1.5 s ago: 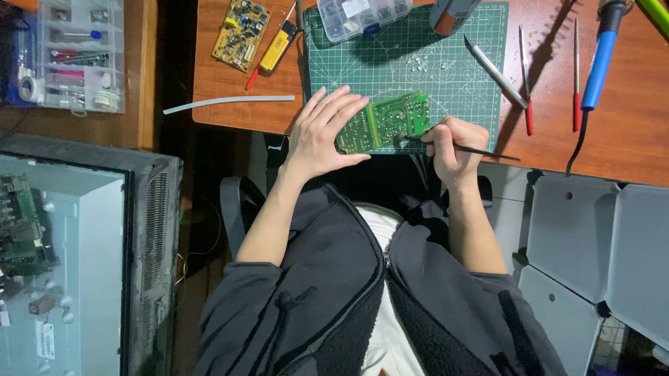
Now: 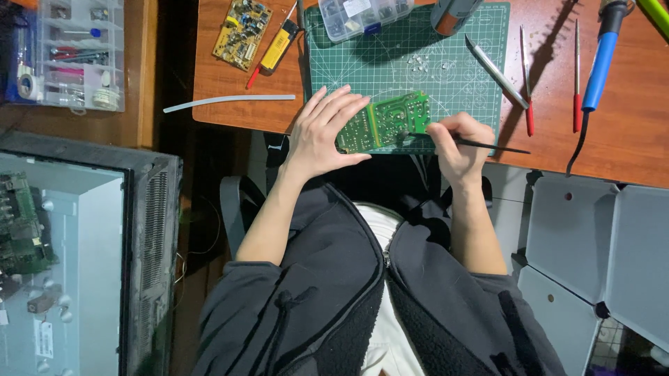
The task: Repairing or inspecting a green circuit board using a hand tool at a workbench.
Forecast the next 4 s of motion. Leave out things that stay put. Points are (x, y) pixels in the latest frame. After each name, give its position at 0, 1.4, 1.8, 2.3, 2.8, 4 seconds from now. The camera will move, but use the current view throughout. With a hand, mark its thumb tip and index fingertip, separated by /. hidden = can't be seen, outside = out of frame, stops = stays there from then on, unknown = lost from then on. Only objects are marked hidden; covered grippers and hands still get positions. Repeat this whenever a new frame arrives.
thin black brush: (466, 143) (440, 132) (443, 135) (438, 137) (447, 148) (438, 139)
right hand: (432, 118)/(434, 136) (447, 127)/(419, 127) (424, 133)/(415, 126) (444, 122)/(415, 132) (442, 126)/(416, 143) (422, 132)/(409, 129)

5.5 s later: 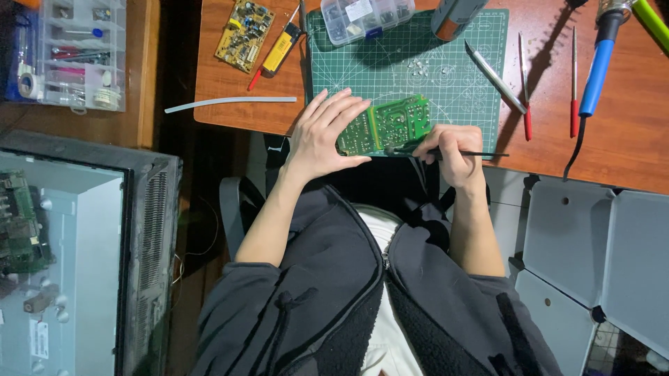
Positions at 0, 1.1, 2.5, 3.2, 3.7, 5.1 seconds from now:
thin black brush: (447, 153) (449, 153) (457, 148) (455, 151) (455, 151) (463, 147)
right hand: (441, 130)/(419, 158) (434, 130)/(421, 158) (437, 126)/(423, 149) (435, 127)/(423, 156) (433, 125)/(423, 156) (453, 117)/(430, 148)

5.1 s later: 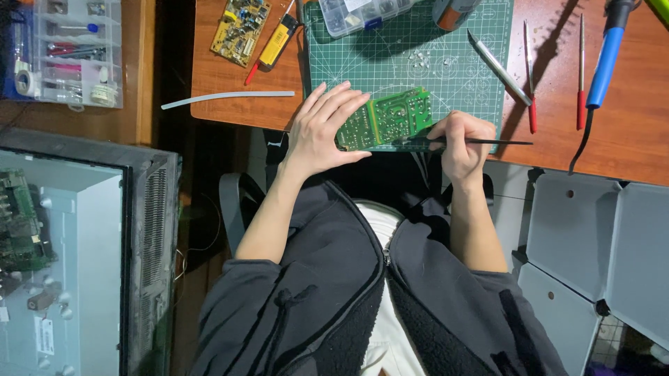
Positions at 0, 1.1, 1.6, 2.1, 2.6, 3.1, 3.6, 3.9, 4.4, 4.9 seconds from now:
right hand: (454, 110)/(431, 142) (447, 112)/(427, 134) (445, 112)/(427, 134) (441, 111)/(427, 135) stops

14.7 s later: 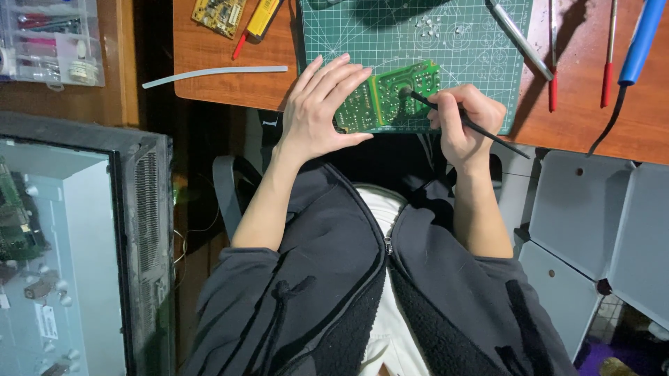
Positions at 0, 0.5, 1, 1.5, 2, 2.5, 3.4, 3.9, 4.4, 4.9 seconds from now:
thin black brush: (465, 122) (466, 122) (466, 123) (466, 123) (467, 122) (469, 122) (475, 125) stops
right hand: (448, 90)/(431, 102) (446, 91)/(431, 102) (446, 91)/(431, 102) (446, 92)/(432, 102) (448, 93)/(431, 101) (457, 89)/(434, 101) (467, 99)/(434, 111) (471, 98)/(435, 116) (464, 91)/(433, 112) (464, 95)/(432, 119)

